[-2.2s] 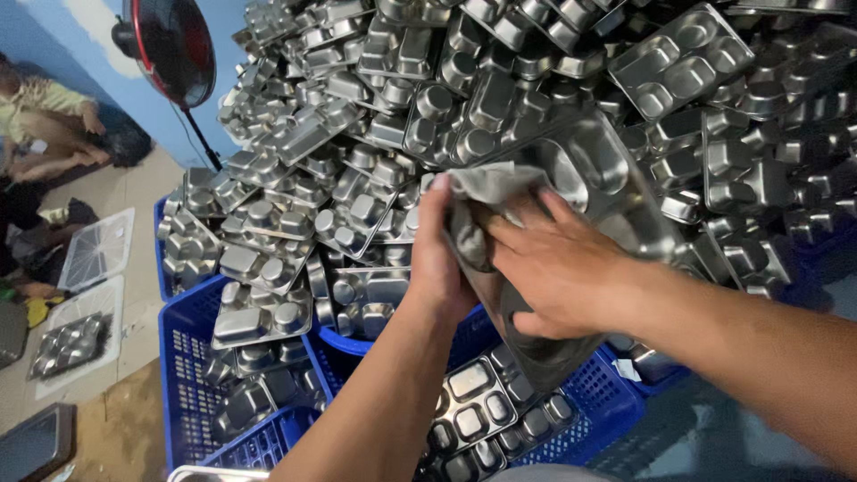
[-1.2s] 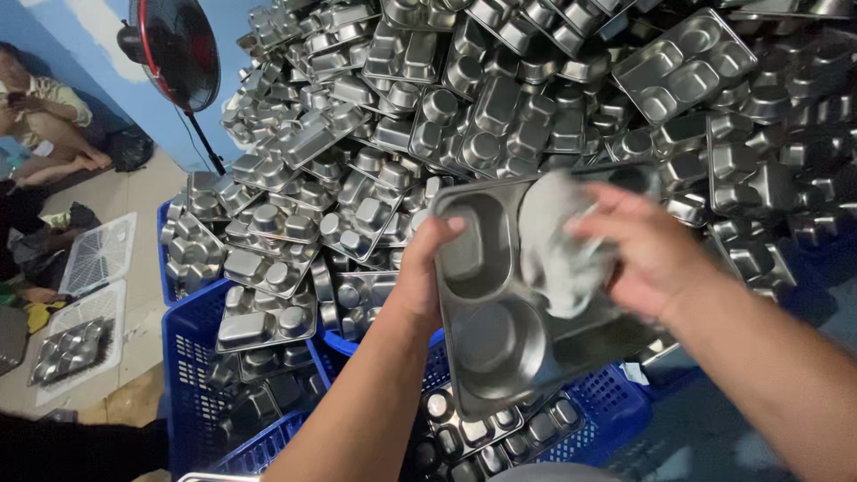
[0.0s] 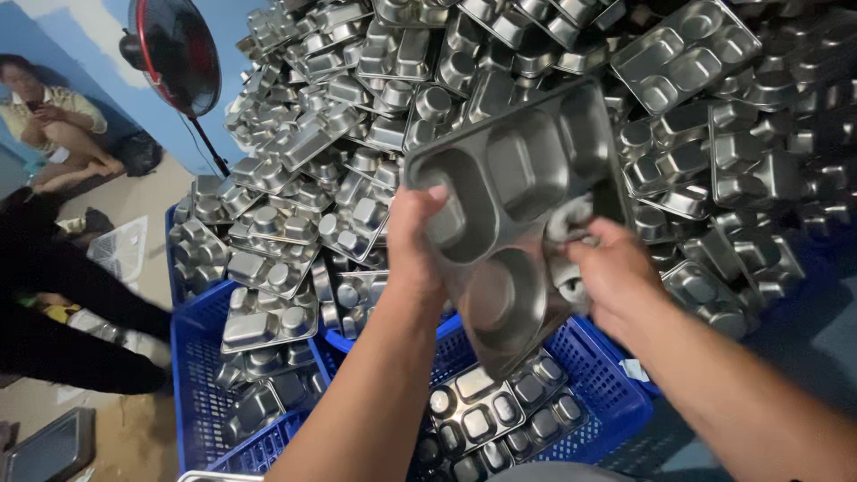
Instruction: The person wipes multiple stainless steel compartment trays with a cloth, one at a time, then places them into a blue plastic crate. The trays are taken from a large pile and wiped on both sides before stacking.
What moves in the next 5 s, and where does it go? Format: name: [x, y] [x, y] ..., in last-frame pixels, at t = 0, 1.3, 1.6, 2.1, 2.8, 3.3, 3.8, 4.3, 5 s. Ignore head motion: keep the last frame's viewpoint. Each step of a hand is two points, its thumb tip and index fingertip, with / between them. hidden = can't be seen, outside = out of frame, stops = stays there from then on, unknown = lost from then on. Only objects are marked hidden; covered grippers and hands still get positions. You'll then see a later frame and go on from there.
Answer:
grey wiping cloth: [569, 248] [448, 370] [345, 408] outside [412, 450] [483, 457] [625, 473] [652, 481] [656, 475]
steel five-compartment tray: [516, 221] [339, 367] [275, 453] [263, 478] outside stops
left hand: [432, 193]/[445, 171] [245, 435]/[260, 408] outside outside [370, 449]/[393, 434] outside/[528, 470] [549, 469]/[536, 457] [477, 449]/[458, 454] [455, 428]/[440, 426]
right hand: [575, 244]/[587, 212] [454, 349]/[435, 333] [366, 430]/[349, 400] outside [447, 459]/[423, 435] [540, 464]/[534, 460] [640, 460]/[617, 454] [674, 473]/outside [678, 466]/[679, 477]

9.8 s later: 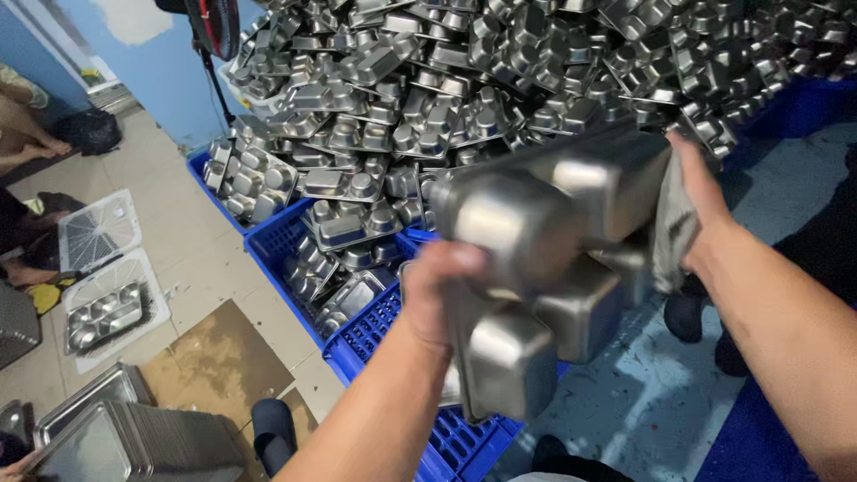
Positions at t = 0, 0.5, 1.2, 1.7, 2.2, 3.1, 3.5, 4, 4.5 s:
grey wiping cloth: [672, 221] [525, 368] [599, 323] [589, 339] [488, 241] [550, 276] [588, 209] [582, 253] [587, 237]
steel five-compartment tray: [549, 268] [484, 209] [504, 260] [518, 223] [549, 298] [534, 296] [529, 289] [515, 280] [488, 248]
left hand: [464, 249]/[516, 200] [457, 199]/[488, 166] [535, 388]/[585, 283] [444, 257]/[467, 246] [469, 259]/[495, 249] [468, 266]/[487, 243] [421, 261]/[469, 252] [436, 264]/[465, 233] [410, 249]/[442, 229]
right hand: [662, 128]/[622, 146] [631, 212]/[582, 216] [585, 259]/[548, 276] [582, 282]/[572, 296] [491, 393]/[493, 304] [512, 319]/[527, 266] [608, 206]/[621, 184] [557, 263]/[588, 209] [555, 267]/[553, 243]

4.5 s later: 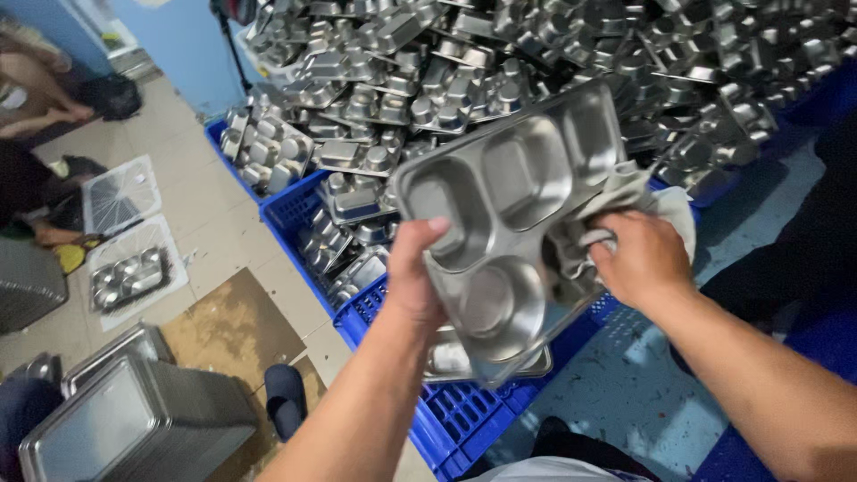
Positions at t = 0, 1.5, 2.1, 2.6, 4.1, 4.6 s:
grey wiping cloth: [623, 221] [497, 283] [527, 347] [574, 318] [766, 176] [741, 164]
steel five-compartment tray: [516, 228] [452, 234] [450, 296] stops
steel five-compartment tray: [593, 93] [593, 93] [593, 93] [593, 93] [593, 93] [575, 115]
left hand: [432, 224]/[467, 203] [408, 280]/[420, 266] [472, 373]/[492, 410] [538, 297]/[556, 302] [775, 154]/[769, 143] [556, 139]/[564, 147]
right hand: [584, 251]/[584, 225] [519, 286]/[500, 254] [534, 343]/[528, 318] [611, 291]/[594, 273] [770, 170]/[740, 180] [752, 143]/[730, 159]

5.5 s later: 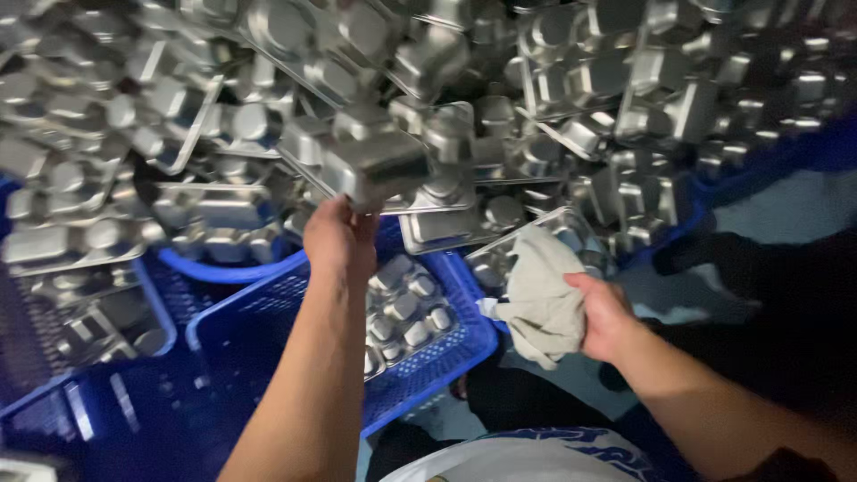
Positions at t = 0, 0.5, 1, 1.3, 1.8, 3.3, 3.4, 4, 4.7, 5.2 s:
grey wiping cloth: [542, 297] [491, 287] [319, 430] [484, 333] outside [392, 473] [511, 472] [612, 348] outside outside
steel five-compartment tray: [378, 158] [369, 237] outside outside outside outside outside outside outside outside
left hand: [341, 197]/[350, 192] [303, 381]/[318, 357] outside/[394, 420] [299, 472]/[378, 433] outside/[415, 407] outside/[268, 425] outside/[214, 431] outside outside outside
right hand: [566, 276]/[544, 279] [503, 204]/[485, 208] [300, 431]/[328, 397] [515, 302]/[496, 261] outside/[389, 448] outside/[418, 463] [480, 426]/[492, 376] [665, 264]/[594, 238] [482, 269]/[444, 275] outside

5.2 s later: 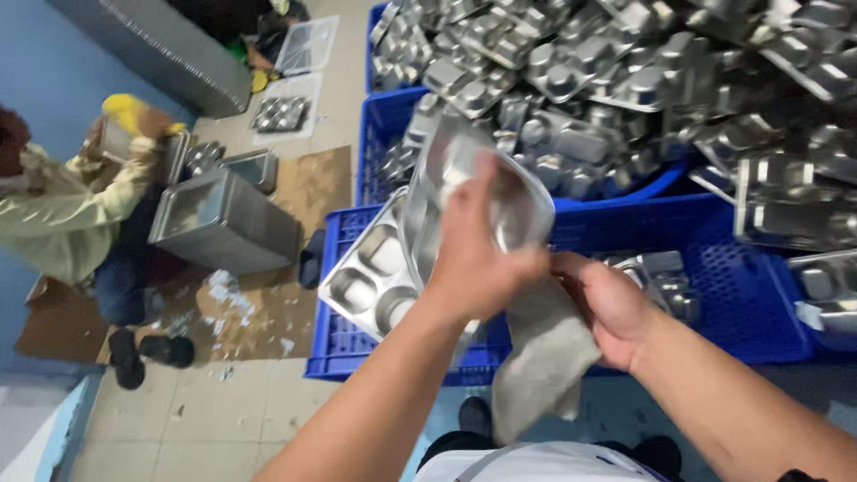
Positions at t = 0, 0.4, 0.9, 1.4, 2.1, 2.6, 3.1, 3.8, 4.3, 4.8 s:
grey wiping cloth: [542, 359] [524, 355] [525, 306] [635, 327] [803, 346] outside [806, 261] [660, 258] [701, 243] [713, 244]
steel five-compartment tray: [469, 221] [410, 240] [414, 273] stops
left hand: [529, 254]/[478, 163] [410, 337]/[422, 301] [510, 299]/[514, 303] [666, 342]/[667, 338] [748, 338]/[742, 332] [779, 277]/[810, 285] [755, 283]/[746, 275] [693, 213]/[677, 221] [693, 191]/[679, 204] [664, 199]/[680, 198]
right hand: [547, 259]/[518, 274] [523, 310]/[511, 325] [534, 306]/[533, 268] [684, 352]/[713, 353] outside/[811, 293] outside outside/[799, 192] [683, 249]/[690, 232] [693, 228]/[705, 214] [800, 252]/[786, 249]

